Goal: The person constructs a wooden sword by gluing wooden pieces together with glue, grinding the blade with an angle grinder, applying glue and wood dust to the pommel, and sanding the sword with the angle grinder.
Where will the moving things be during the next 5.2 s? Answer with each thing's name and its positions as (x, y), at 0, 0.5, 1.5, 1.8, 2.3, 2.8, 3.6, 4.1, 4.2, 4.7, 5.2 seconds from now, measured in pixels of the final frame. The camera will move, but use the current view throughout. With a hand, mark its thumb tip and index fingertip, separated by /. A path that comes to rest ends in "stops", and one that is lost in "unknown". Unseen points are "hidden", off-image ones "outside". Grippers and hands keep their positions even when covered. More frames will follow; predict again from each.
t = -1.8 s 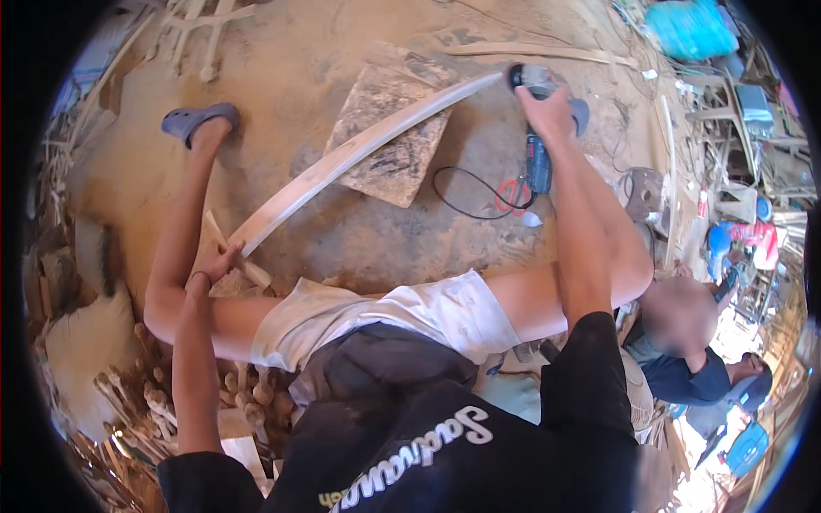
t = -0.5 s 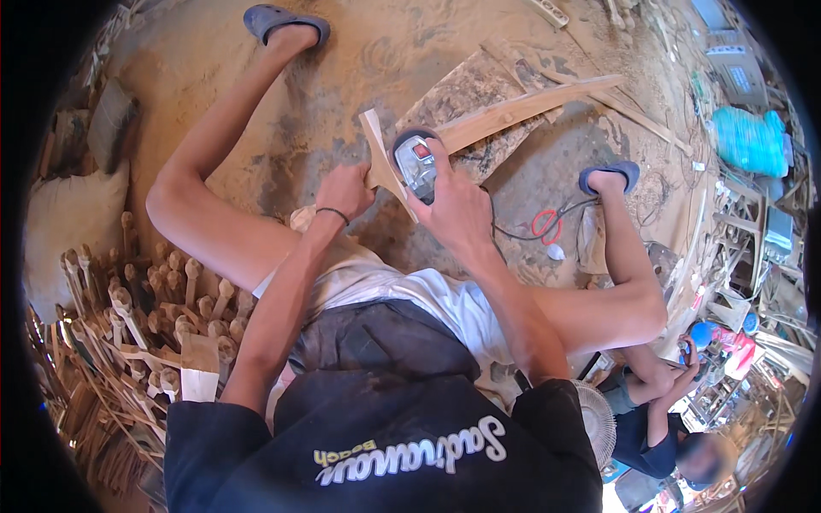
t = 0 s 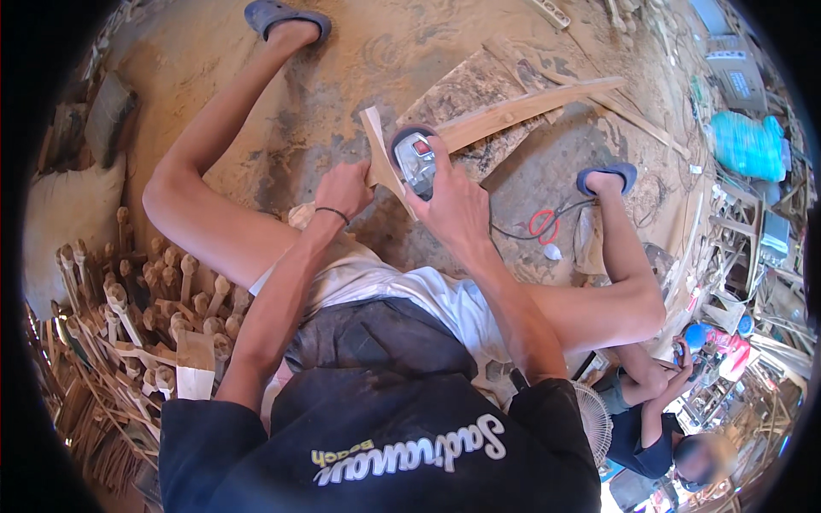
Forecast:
wooden sword: (455, 133) (456, 132) (447, 137) (441, 140) (459, 133) (453, 136) (464, 133) (447, 127) (436, 125) (412, 130) (384, 123)
blue angle grinder: (430, 180) (435, 175) (533, 156) (511, 155) (429, 168) (422, 175) (454, 179) (549, 146) (515, 146) (546, 147) (521, 148)
left hand: (368, 183)/(367, 176) (363, 183)/(364, 176) (357, 185)/(357, 177) (360, 184)/(357, 177) (363, 187)/(359, 180) (362, 187)/(357, 182) (360, 191)/(359, 186) (348, 178)/(347, 171) (337, 171)/(339, 163) (292, 170)/(296, 161) (276, 168)/(277, 158)
right hand: (411, 191)/(437, 140) (417, 186)/(447, 142) (512, 140)/(544, 120) (490, 147)/(524, 126) (413, 177)/(445, 132) (404, 191)/(434, 143) (438, 191)/(473, 151) (533, 114)/(567, 106) (496, 132)/(531, 112) (531, 137)/(563, 135) (507, 144)/(541, 134)

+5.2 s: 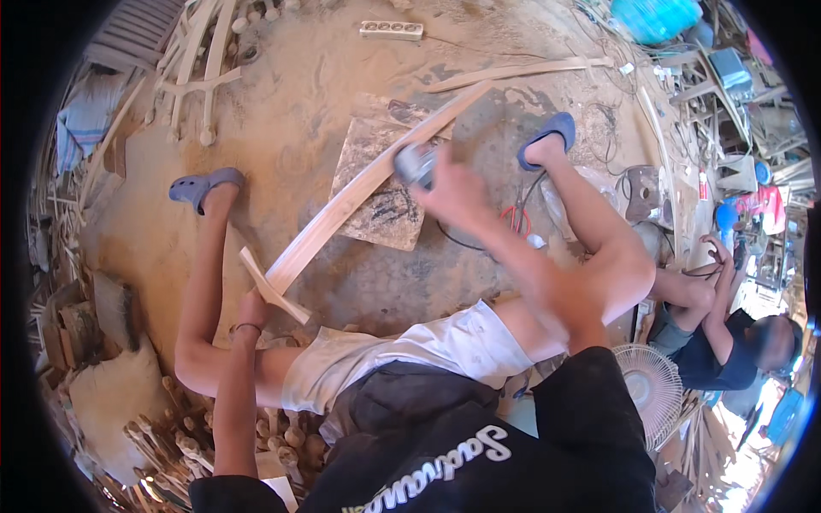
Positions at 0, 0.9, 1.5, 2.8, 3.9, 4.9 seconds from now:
wooden sword: (331, 218) (323, 212) (326, 216) (338, 164) outside outside
blue angle grinder: (432, 182) (429, 163) (478, 137) (535, 146) (584, 239) (488, 216)
left hand: (268, 300)/(265, 291) (250, 300)/(250, 295) (244, 308)/(244, 305) (277, 258)/(265, 251) (358, 91)/(347, 33) (266, 69)/(271, 63)
right hand: (417, 188)/(444, 156) (409, 169)/(433, 137) (460, 133)/(490, 112) (522, 98)/(529, 105) (626, 195)/(595, 163) (520, 192)/(487, 178)

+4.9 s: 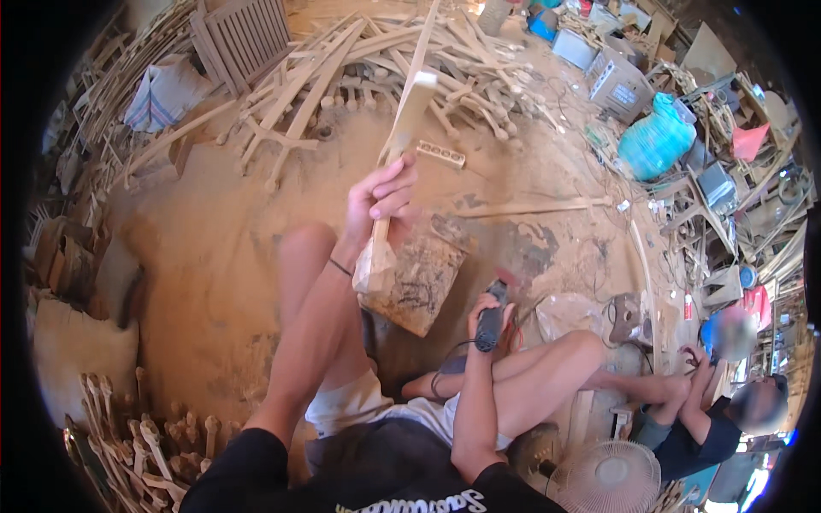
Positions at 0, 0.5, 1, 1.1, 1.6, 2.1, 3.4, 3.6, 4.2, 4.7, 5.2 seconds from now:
wooden sword: (408, 113) (345, 113) (355, 139) (351, 140) (320, 138) (313, 151) (437, 134) (428, 131) (417, 135) (414, 128) (416, 125)
blue angle grinder: (491, 318) (477, 294) (472, 308) stops
left hand: (394, 159)/(402, 158) (340, 145)/(336, 145) (342, 132)/(333, 142) (338, 131)/(330, 141) (296, 145)/(290, 157) (290, 154)/(288, 171) (454, 144)/(437, 152) (446, 144)/(428, 152) (437, 148)/(413, 160) (429, 147)/(413, 155) (420, 127)/(408, 135)
right hand: (519, 305)/(494, 290) (481, 299)/(464, 302) (457, 336)/(471, 340) (490, 324)/(492, 329) (555, 327)/(556, 329) (542, 316)/(542, 319) (546, 271)/(547, 266) (517, 228)/(522, 217) (462, 212)/(467, 175) (448, 215)/(463, 178) (511, 297)/(500, 302)

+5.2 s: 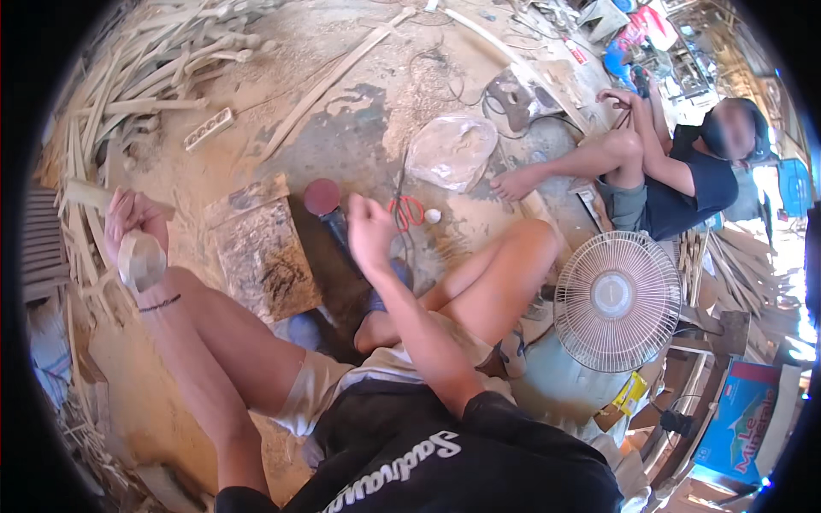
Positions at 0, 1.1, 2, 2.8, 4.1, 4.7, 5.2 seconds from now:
wooden sword: (113, 199) (86, 178) (96, 186) (96, 193) (82, 194) (96, 182) (102, 192)
small white glue bottle: (432, 215) (304, 225) (200, 279) (187, 294) (216, 293) (368, 207) (366, 216)
left hand: (119, 192)/(116, 215) (136, 186)/(128, 208) (132, 179)/(127, 196) (130, 183)/(123, 216) (119, 183)/(114, 210) (111, 198)/(114, 201) (118, 206)/(118, 221)
right hand: (354, 199)/(352, 209) (311, 236)/(314, 202) (220, 273)/(231, 251) (221, 279)/(227, 255) (248, 275)/(257, 260) (365, 210)/(371, 202) (450, 211)/(462, 207)

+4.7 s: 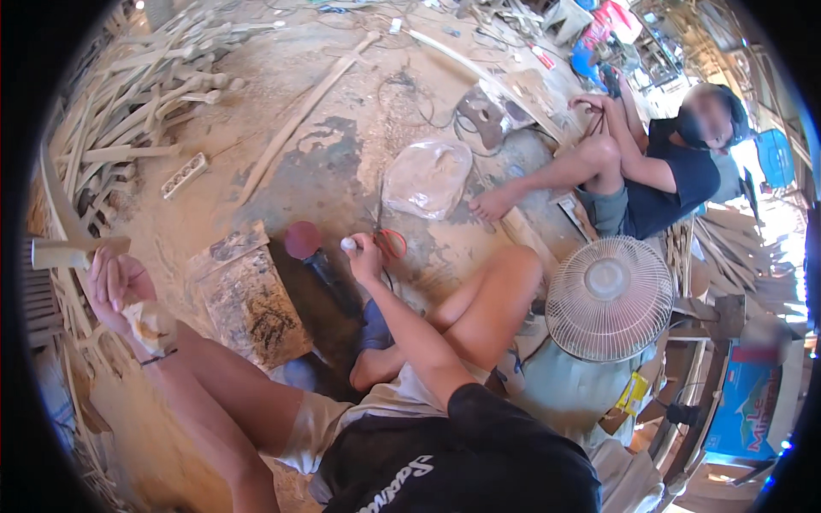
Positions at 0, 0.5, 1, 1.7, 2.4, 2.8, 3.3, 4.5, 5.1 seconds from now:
wooden sword: (80, 246) (86, 254) (88, 228) (86, 235) (78, 240) (79, 240) (88, 231) (79, 204) (98, 237)
left hand: (95, 261)/(99, 265) (103, 267)/(105, 283) (134, 237)/(130, 265) (131, 242)/(127, 263) (116, 247)/(118, 273) (120, 244)/(120, 278) (128, 238)/(129, 271) (146, 227)/(138, 221) (141, 236)/(136, 239)
right hand: (346, 247)/(352, 238) (432, 236)/(444, 231) (385, 211)/(383, 211) (190, 327)/(154, 300) (195, 363)/(164, 314) (207, 379)/(172, 331) (230, 332)/(240, 245) (288, 295)/(295, 309) (345, 287)/(346, 286)

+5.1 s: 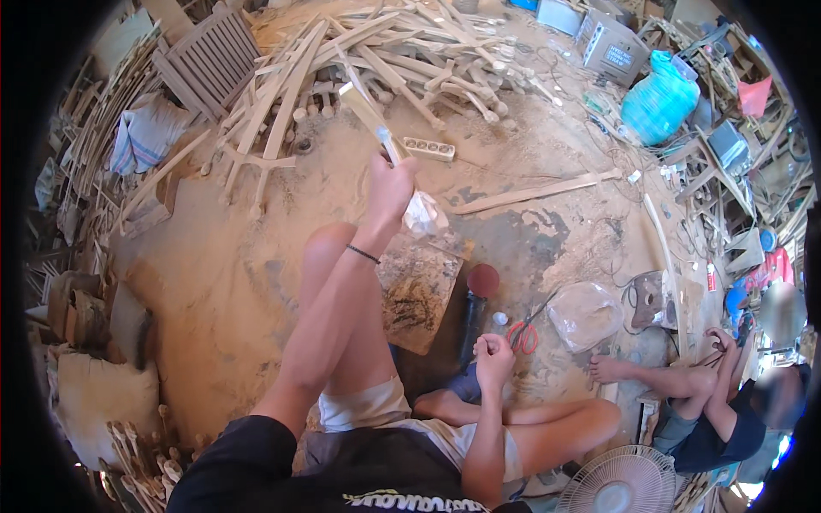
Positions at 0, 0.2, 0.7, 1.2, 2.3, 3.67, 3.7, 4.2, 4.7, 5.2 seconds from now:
wooden sword: (375, 118) (359, 123) (352, 134) (358, 124) (390, 163) (393, 169) (393, 169) (396, 171) (387, 172) (394, 153)
small white glue bottle: (500, 319) (500, 319) (500, 319) (500, 319) (500, 319) (500, 319) (500, 319) (500, 319) (500, 319) (511, 306)
left hand: (412, 161)/(399, 156) (398, 159)/(389, 161) (396, 157)/(388, 159) (370, 158)/(369, 162) (416, 193)/(407, 196) (422, 200)/(420, 203) (422, 199)/(420, 202) (429, 209)/(429, 209) (404, 191)/(401, 199) (419, 190)/(416, 198)
right hand: (483, 338)/(483, 339) (475, 340)/(478, 339) (480, 337)/(478, 337) (544, 342)/(539, 349) (543, 312)/(542, 313) (429, 278)/(456, 227) (434, 277)/(461, 225) (438, 268)/(462, 214) (532, 317)/(536, 319) (507, 306)/(516, 306)

